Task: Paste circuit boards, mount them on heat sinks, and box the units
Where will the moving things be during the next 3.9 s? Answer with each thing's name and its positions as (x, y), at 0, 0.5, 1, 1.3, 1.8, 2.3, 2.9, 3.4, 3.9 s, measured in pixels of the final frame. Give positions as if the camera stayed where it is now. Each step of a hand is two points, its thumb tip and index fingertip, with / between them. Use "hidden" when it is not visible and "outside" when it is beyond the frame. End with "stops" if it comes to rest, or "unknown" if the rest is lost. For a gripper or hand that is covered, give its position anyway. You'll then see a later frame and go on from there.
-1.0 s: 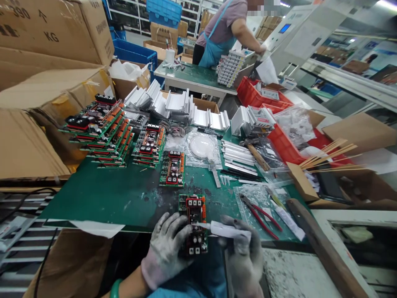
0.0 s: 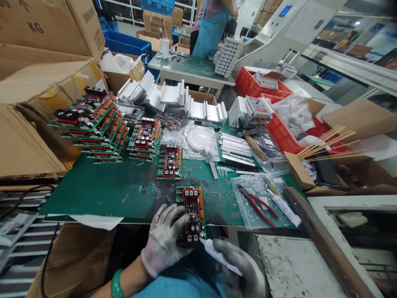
white paste tube: (220, 257) (190, 260) (239, 248) (228, 196) (224, 195) (223, 199) (225, 205) (227, 215) (228, 220)
left hand: (191, 237)/(189, 217) (191, 235)/(190, 217) (194, 241)/(191, 221) (191, 237)/(194, 228) (192, 237)/(194, 228) (191, 237)/(192, 230) (191, 238)/(191, 230) (192, 238)/(193, 230) (192, 238)/(195, 229)
right hand: (223, 270)/(224, 256) (187, 293)/(185, 279) (248, 249)/(241, 237) (237, 195)/(232, 190) (233, 193)/(226, 189) (233, 198)/(226, 194) (235, 204)/(227, 200) (236, 214)/(230, 209) (238, 221)/(232, 216)

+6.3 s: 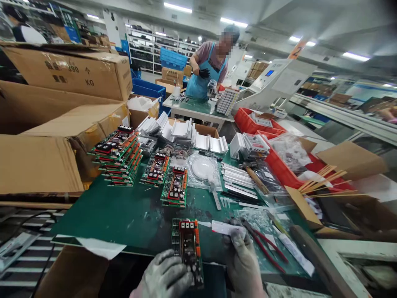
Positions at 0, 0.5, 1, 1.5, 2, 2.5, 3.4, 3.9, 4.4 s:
white paste tube: (225, 228) (204, 224) (207, 224) (203, 249) (179, 241) (212, 274) outside (231, 292) (242, 277)
left hand: (188, 289)/(191, 273) (185, 282)/(186, 254) (187, 282)/(186, 254) (188, 282)/(186, 253) (186, 278)/(183, 248) (187, 284)/(186, 254) (189, 283)/(187, 253) (185, 280)/(186, 254) (186, 283)/(185, 256)
right hand: (232, 231)/(228, 229) (209, 220)/(205, 215) (211, 221)/(208, 216) (204, 261)/(197, 249) (177, 264)/(168, 256) (222, 270)/(214, 263) outside unknown

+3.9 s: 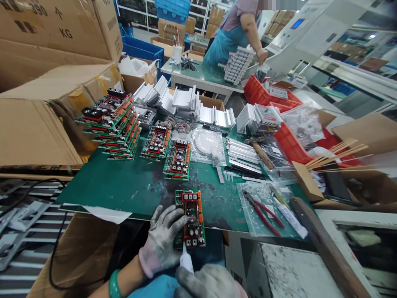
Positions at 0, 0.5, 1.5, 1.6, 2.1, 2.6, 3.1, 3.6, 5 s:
white paste tube: (230, 251) (241, 238) (223, 202) (223, 201) (225, 208) (225, 216) (227, 220) (227, 227) hidden
green and red circuit board: (191, 219) (191, 218) (192, 218) (192, 218) (192, 219) (192, 218) (192, 218) (192, 218) (176, 152)
left hand: (187, 240)/(188, 220) (188, 242)/(187, 222) (187, 237)/(184, 227) (187, 237)/(183, 227) (186, 238)/(183, 227) (187, 239)/(183, 227) (187, 238)/(183, 226) (187, 238)/(184, 227) (160, 162)/(159, 140)

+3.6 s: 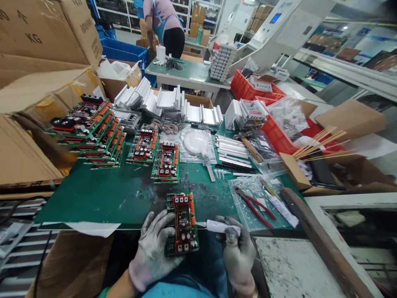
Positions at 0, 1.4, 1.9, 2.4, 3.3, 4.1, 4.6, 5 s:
white paste tube: (220, 228) hidden hidden (219, 205) (185, 202) (194, 225) (164, 221) (209, 238)
green and red circuit board: (182, 223) (166, 156) stops
green and red circuit board: (143, 145) (143, 146) (135, 144) (179, 226) (181, 228) (181, 228) (178, 222) (181, 227)
left hand: (180, 244)/(176, 234) (147, 169)/(143, 146) (130, 168)/(130, 155) (184, 257)/(186, 248) (181, 254)/(174, 227) (181, 254)/(174, 227) (179, 250)/(171, 224) (183, 257)/(174, 227)

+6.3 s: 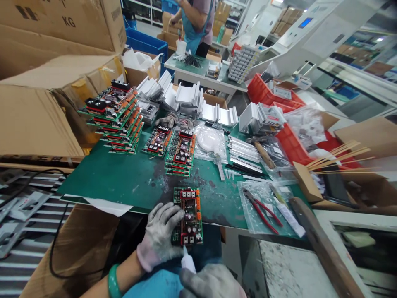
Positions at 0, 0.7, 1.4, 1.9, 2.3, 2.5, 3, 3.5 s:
white paste tube: (224, 238) (236, 218) (221, 199) (222, 201) (223, 206) (224, 211) (225, 216) (226, 223)
left hand: (188, 241)/(184, 214) (188, 242)/(180, 221) stops

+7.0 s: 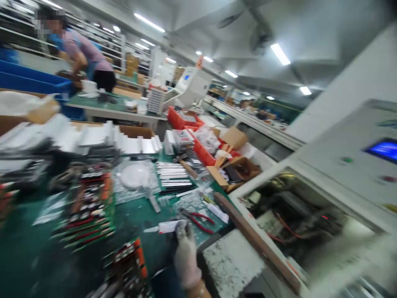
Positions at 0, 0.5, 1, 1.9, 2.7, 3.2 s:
white paste tube: (169, 227) (169, 227) (155, 236) (151, 246) (121, 292) (122, 291)
green and red circuit board: hidden hidden (135, 284) (135, 293) (131, 292) (131, 292)
right hand: (180, 221)/(176, 217) (182, 217)/(173, 215) (162, 231)/(158, 227) (154, 243)/(151, 237) outside outside

